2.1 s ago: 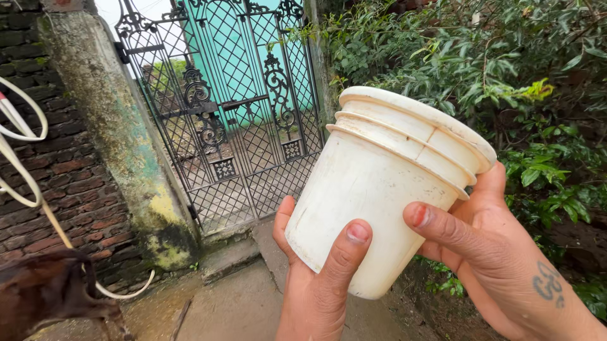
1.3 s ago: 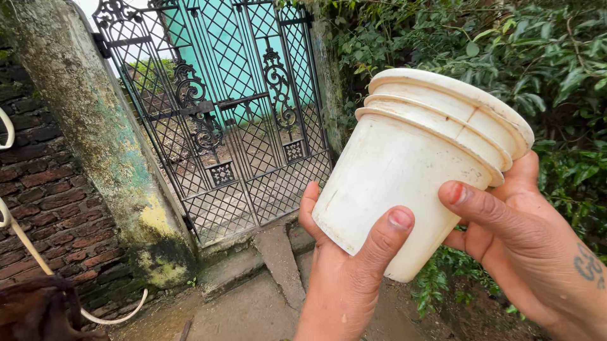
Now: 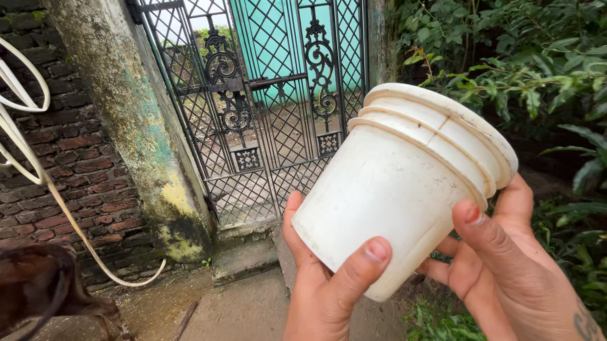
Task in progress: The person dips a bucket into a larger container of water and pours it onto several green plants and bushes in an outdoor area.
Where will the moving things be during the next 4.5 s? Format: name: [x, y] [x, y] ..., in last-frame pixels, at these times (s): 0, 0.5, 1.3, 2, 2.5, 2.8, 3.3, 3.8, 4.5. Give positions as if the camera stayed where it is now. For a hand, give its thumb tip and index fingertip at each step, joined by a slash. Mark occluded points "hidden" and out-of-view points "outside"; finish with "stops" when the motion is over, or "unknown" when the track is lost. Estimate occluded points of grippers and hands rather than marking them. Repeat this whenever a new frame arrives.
small white plastic bucket: [400, 188] [336, 133] [299, 100] [318, 101] [309, 101] [299, 99] [291, 103] [294, 106] [301, 113]
left hand: [376, 237]/[297, 203] [283, 162]/[263, 153] [280, 124]/[256, 121] [296, 118]/[277, 124] [286, 115]/[280, 118] [273, 113]/[274, 114] [269, 116]/[275, 115] [268, 119]/[283, 120] [281, 143]/[289, 132]
right hand: [464, 194]/[488, 157] [362, 138]/[391, 120] [307, 86]/[312, 82] [324, 103]/[352, 92] [310, 102]/[341, 94] [301, 101]/[334, 94] [287, 100]/[319, 99] [283, 105]/[316, 102] [289, 109]/[322, 102]

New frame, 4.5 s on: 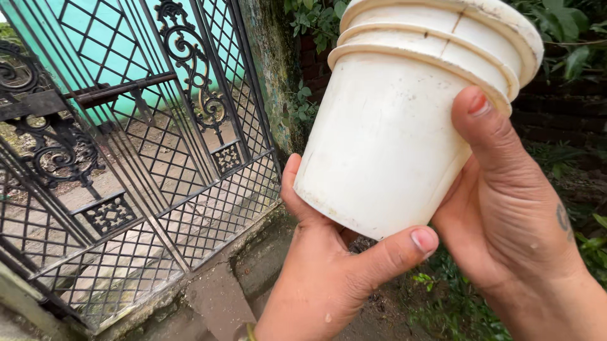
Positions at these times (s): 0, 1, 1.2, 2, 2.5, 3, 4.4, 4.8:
small white plastic bucket: [410, 109] outside outside outside outside outside outside outside

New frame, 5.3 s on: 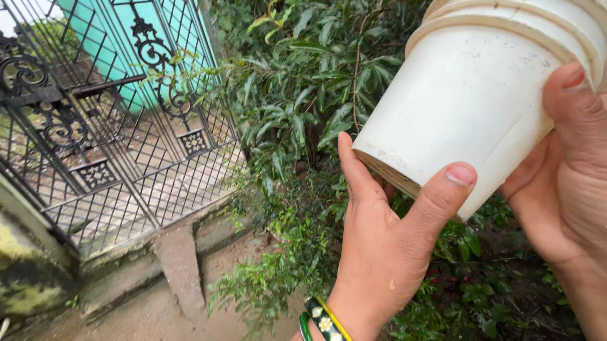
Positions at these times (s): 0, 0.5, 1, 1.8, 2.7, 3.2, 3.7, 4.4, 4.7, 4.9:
small white plastic bucket: [479, 99] [399, 166] [377, 224] hidden hidden hidden hidden hidden hidden hidden
left hand: [468, 167]/[347, 132] [340, 211]/[318, 181] [288, 275]/[292, 219] unknown
right hand: [576, 66]/[509, 39] [437, 183]/[466, 148] [417, 248]/[459, 204] unknown

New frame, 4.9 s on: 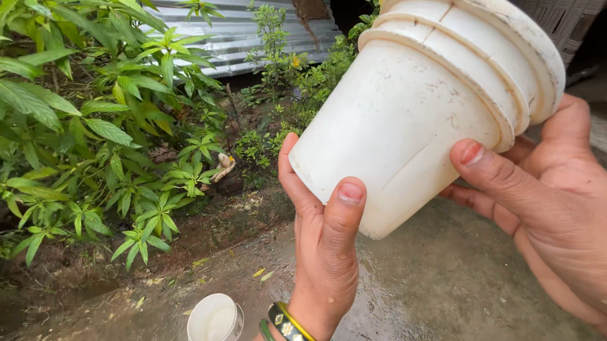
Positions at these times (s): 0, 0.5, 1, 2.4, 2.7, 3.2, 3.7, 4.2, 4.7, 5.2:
small white plastic bucket: [425, 106] [466, 63] [501, 15] [418, 21] [409, 37] [403, 81] [393, 135] [388, 166] [387, 189] [389, 193]
left hand: [347, 179]/[294, 139] [420, 89]/[364, 89] [485, 40]/[425, 53] [432, 33]/[390, 35] [424, 35]/[387, 49] [403, 69]/[388, 83] [387, 132]/[378, 143] [379, 161]/[374, 174] [376, 184]/[370, 200] [382, 187]/[372, 205]
right hand: [461, 143]/[495, 98] [516, 82]/[505, 67] [548, 4]/[525, 5] [434, 16]/[417, 15] [419, 33]/[412, 36] [407, 78]/[402, 80] [398, 135]/[396, 134] [388, 165]/[387, 165] [382, 183]/[383, 184] [381, 182]/[384, 182]

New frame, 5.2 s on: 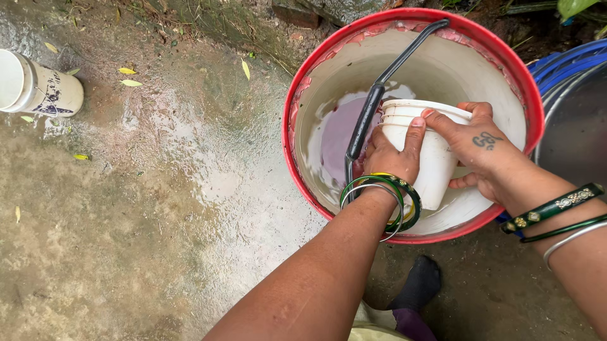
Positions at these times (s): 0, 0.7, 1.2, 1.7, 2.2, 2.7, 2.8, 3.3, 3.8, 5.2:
small white plastic bucket: [424, 152] [412, 160] [432, 122] [533, 47] hidden hidden hidden hidden hidden hidden
left hand: [423, 121]/[375, 126] [418, 123]/[364, 136] [432, 117]/[368, 113] [408, 25]/[396, 48] unknown
right hand: [425, 114]/[462, 108] [416, 130]/[429, 134] [426, 139]/[447, 134] [502, 151]/[566, 121] unknown

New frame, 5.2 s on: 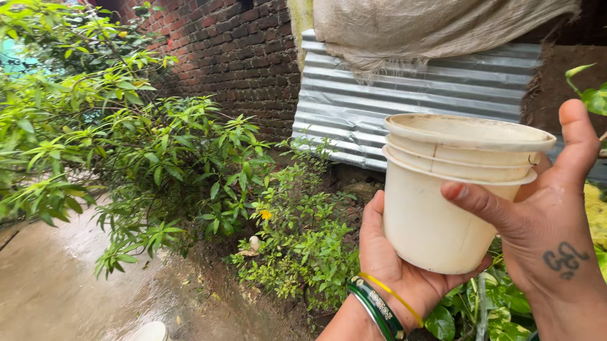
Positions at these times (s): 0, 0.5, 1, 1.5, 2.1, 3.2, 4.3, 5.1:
small white plastic bucket: [455, 192] [332, 224] [142, 256] [35, 265] [149, 174] [230, 142] [251, 129] [256, 126]
left hand: [383, 191]/[446, 183] [269, 239]/[323, 207] [51, 277]/[140, 247] outside/[44, 246] [92, 183]/[149, 176] [203, 137]/[234, 145] [225, 128]/[254, 133] [227, 122]/[254, 131]
right hand: [452, 194]/[565, 109] [328, 234]/[394, 144] [122, 250]/[223, 166] outside/[116, 174] [143, 164]/[196, 127] [233, 121]/[248, 121] [250, 110]/[264, 106] [263, 109]/[274, 106]

